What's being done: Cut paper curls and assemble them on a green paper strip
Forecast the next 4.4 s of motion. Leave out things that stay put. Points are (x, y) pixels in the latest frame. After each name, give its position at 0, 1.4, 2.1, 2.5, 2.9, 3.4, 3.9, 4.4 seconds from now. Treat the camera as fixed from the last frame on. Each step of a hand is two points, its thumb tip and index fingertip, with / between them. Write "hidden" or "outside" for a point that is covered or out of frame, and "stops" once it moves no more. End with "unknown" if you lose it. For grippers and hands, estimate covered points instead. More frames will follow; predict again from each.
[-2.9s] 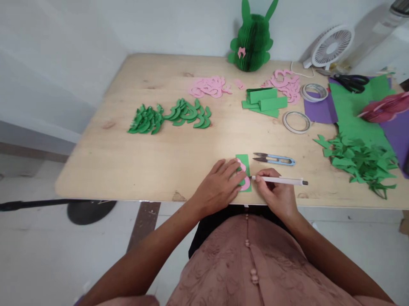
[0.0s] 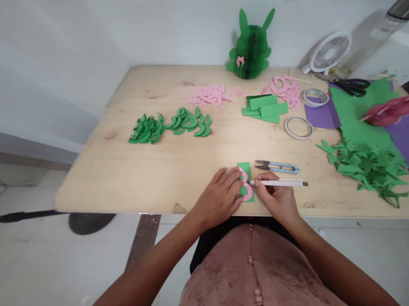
white pen: (278, 183) (277, 183) (279, 186) (281, 188) (282, 190) (282, 189) (283, 190) (284, 193)
right hand: (256, 182)/(254, 184) (256, 183)/(254, 185) (258, 184)/(255, 186) (259, 186)/(257, 189) (261, 187)/(259, 190) stops

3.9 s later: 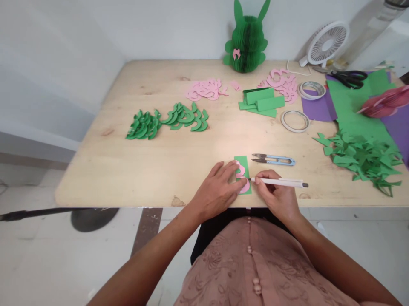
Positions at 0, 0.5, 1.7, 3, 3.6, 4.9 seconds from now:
white pen: (279, 182) (280, 185) (281, 188) (281, 189) (281, 190) (282, 193)
right hand: (257, 180)/(256, 183) (258, 182)/(256, 184) (259, 186)/(258, 188) (260, 187)/(258, 189) (260, 187)/(259, 189) (259, 189)/(259, 193)

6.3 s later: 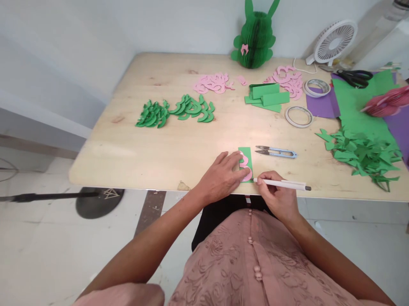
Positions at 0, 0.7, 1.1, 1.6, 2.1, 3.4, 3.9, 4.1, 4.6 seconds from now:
white pen: (281, 184) (279, 185) (277, 186) (279, 184) (280, 184) (273, 181) (274, 181) (281, 180) (284, 188)
right hand: (261, 180)/(258, 183) (258, 182)/(257, 185) (257, 183)/(255, 185) (257, 181)/(256, 183) (259, 181)/(257, 184) (256, 186)/(253, 190) (256, 184)/(253, 188) (259, 180)/(256, 184) (260, 181)/(256, 174)

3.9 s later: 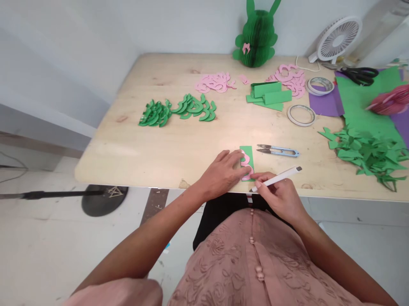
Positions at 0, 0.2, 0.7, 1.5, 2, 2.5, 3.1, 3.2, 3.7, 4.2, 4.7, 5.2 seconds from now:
white pen: (275, 179) (283, 178) (285, 187) (272, 200) (271, 202) (270, 202) (287, 196) (287, 193) (277, 189) stops
right hand: (257, 183)/(254, 187) (260, 178)/(257, 183) (262, 179)/(257, 173) (259, 186)/(250, 175) (258, 187)/(249, 177) (258, 188)/(249, 177) (265, 184)/(258, 174) (263, 183)/(256, 177) (254, 184)/(252, 183) stops

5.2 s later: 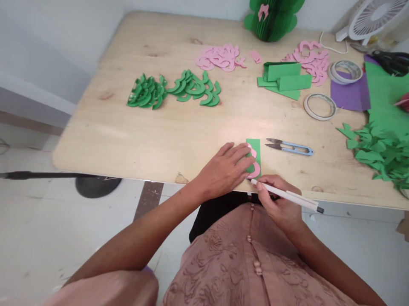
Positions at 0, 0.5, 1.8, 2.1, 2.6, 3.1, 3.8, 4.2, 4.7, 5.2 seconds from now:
white pen: (285, 195) (288, 195) (285, 196) (286, 196) (289, 196) (292, 196) (298, 195) (295, 195) (292, 203) (282, 204)
right hand: (260, 184)/(256, 184) (262, 185)/(260, 184) (261, 185)/(258, 184) (261, 185)/(258, 184) (263, 186)/(261, 184) (266, 184)/(264, 184) (270, 183)/(268, 184) (267, 183)/(265, 184) (271, 185)/(265, 173) (267, 185)/(260, 173)

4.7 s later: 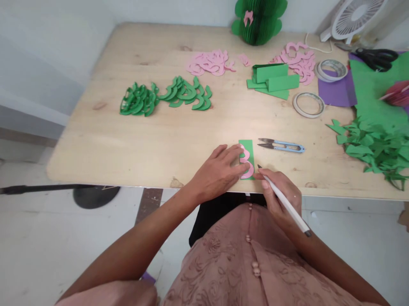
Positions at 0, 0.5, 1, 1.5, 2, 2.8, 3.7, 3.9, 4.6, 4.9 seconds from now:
white pen: (284, 201) (275, 201) (274, 202) (294, 200) (285, 198) (284, 199) (287, 200) (290, 199) (283, 203) (284, 203)
right hand: (265, 184)/(257, 172) (260, 184)/(252, 173) (259, 185)/(253, 174) (263, 184)/(259, 180) (257, 185)/(256, 185) (258, 185)/(256, 185) (260, 183)/(259, 183) (262, 183)/(261, 183) (257, 185)/(256, 186) (258, 185)/(256, 186)

